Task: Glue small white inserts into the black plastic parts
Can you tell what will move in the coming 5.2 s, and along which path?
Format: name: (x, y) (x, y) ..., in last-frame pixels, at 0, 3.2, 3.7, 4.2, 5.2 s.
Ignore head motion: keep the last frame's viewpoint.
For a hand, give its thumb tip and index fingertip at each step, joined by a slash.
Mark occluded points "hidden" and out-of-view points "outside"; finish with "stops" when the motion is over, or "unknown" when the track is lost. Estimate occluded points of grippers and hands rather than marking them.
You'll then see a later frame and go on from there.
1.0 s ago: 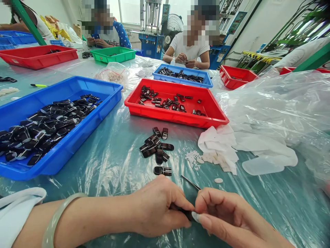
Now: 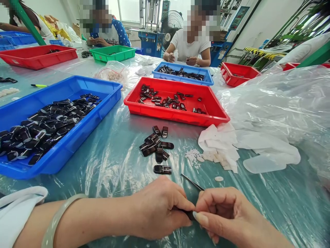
black plastic part: (162, 169) (177, 182) (177, 184) (179, 185) (187, 214)
translucent glue bottle: (264, 163) (264, 163) (264, 163) (269, 163) (214, 193)
left hand: (192, 222)/(193, 233) (185, 183)/(177, 179) (186, 176)/(179, 180) (189, 186)/(181, 185) (195, 228)/(193, 224)
right hand: (191, 219)/(200, 224) (202, 201)/(189, 182) unknown

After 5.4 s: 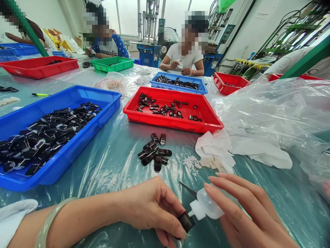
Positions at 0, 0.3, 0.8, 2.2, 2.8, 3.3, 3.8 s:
black plastic part: (185, 223) (185, 223) (184, 225) (183, 229) (184, 231) (184, 226) (181, 214)
translucent glue bottle: (209, 203) (206, 204) (207, 208) hidden (205, 209) (208, 208) (258, 168)
left hand: (192, 237)/(190, 235) (188, 236)/(188, 239) (186, 235)/(189, 239) (188, 243)/(189, 243) (186, 246)/(186, 245) (189, 240)/(192, 240) (188, 188)/(183, 225)

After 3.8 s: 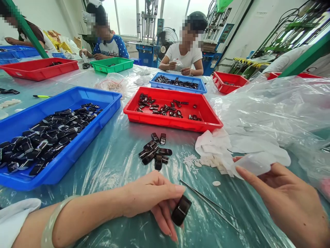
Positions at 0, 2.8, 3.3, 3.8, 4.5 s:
black plastic part: (181, 210) hidden hidden (177, 204) (176, 207)
left hand: (188, 185)/(183, 221) (181, 235)/(186, 211) unknown

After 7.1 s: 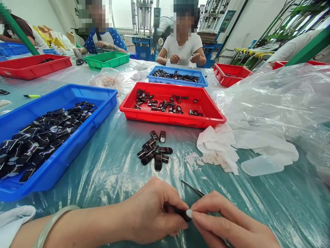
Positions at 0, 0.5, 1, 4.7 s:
small white oval insert: hidden (189, 213) (189, 209) (187, 205)
left hand: (185, 227)/(196, 233) (185, 224)/(196, 236) (186, 223)/(190, 229) (189, 221)/(186, 227)

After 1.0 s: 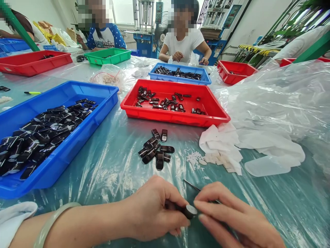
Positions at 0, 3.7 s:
right hand: (203, 218)/(193, 212) (198, 219)/(190, 201)

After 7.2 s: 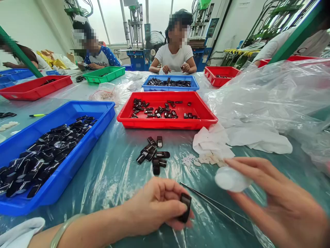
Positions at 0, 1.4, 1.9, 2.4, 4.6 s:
black plastic part: (184, 207) (191, 229) (191, 229) (191, 230) (186, 219)
translucent glue bottle: hidden (215, 205) (217, 209) (217, 211) (261, 162)
left hand: (194, 206)/(190, 201) (199, 239)/(206, 243) (198, 242)/(205, 241) (201, 247)/(204, 245) (194, 237)/(196, 232)

